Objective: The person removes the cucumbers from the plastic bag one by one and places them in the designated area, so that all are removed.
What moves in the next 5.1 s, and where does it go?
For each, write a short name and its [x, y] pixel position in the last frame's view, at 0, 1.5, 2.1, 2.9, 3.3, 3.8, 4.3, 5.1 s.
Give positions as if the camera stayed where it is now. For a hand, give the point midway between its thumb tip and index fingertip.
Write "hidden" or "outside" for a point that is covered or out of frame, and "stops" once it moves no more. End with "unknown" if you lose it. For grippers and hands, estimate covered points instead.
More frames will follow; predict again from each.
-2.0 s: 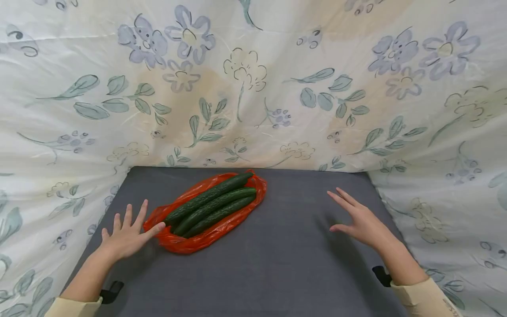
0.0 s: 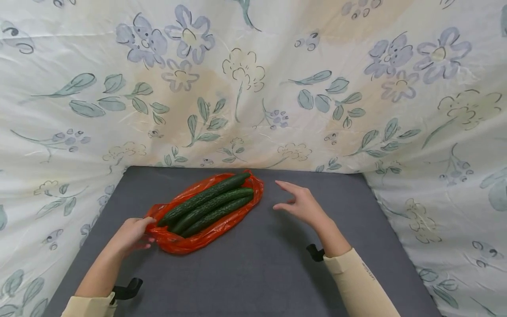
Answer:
green cucumber: [205, 196] [205, 196] [205, 196] [205, 196] [203, 197] [203, 196] [211, 186] [235, 177]
right hand: [276, 196] [243, 193] [228, 194] [211, 191] [205, 193] [206, 195] [212, 185] [235, 176]

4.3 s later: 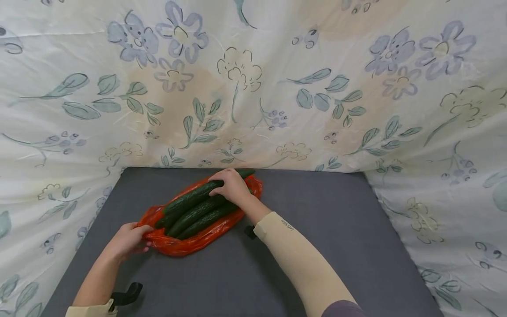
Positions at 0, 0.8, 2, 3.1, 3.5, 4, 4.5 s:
green cucumber: [208, 188] [232, 179] [269, 175] [308, 180] [312, 183] stops
right hand: [209, 187] [232, 178] [270, 174] [307, 179] [311, 183] stops

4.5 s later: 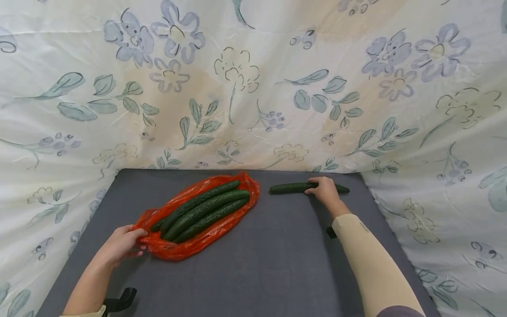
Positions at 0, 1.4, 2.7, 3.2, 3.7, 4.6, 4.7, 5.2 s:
left hand: [147, 234] [145, 240] [155, 236] [154, 241] stops
right hand: [308, 186] [287, 174] [241, 177] [225, 189] [218, 199] [214, 207] [215, 207] [213, 202]

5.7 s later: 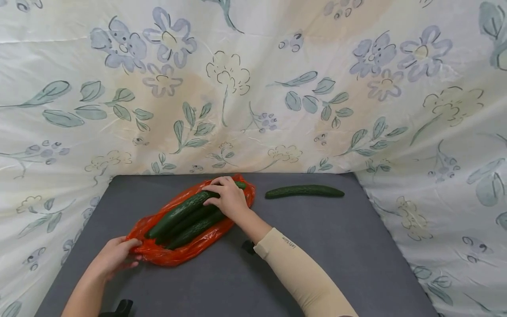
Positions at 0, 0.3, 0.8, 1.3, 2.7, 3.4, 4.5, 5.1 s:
green cucumber: [197, 201] [204, 195] [226, 188] [244, 185] [293, 191] [307, 197] [306, 199] [305, 201]
right hand: [204, 197] [214, 191] [235, 186] [252, 184] [300, 192] [314, 197] [315, 198] [314, 188]

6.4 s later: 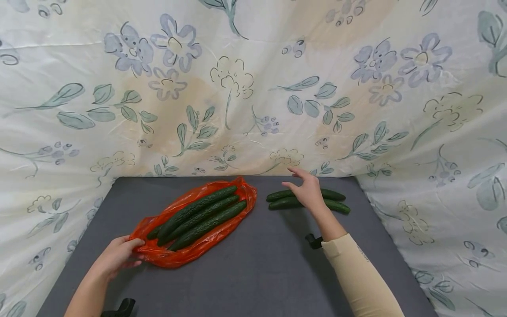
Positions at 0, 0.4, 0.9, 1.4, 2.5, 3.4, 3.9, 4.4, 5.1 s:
green cucumber: [194, 208] [194, 208] [194, 208] [194, 208] [192, 210] [190, 201] [200, 189] [228, 185] [256, 187]
right hand: [287, 176] [271, 177] [244, 184] [220, 191] [205, 203] [210, 195] [224, 184] [250, 183] [278, 186]

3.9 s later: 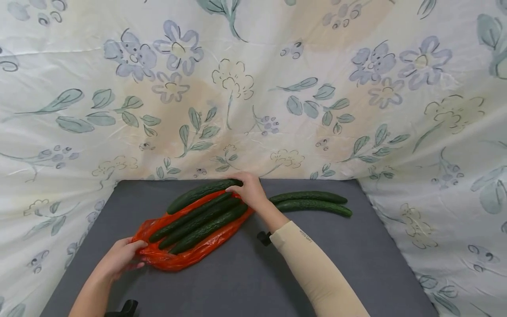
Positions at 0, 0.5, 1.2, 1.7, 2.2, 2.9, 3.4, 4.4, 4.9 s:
green cucumber: [204, 189] [230, 184] [258, 185] [279, 192] [295, 202] [306, 210] [308, 213] stops
right hand: [227, 184] [252, 182] [279, 185] [298, 193] [313, 203] [322, 210] [322, 214] [305, 197] [279, 191]

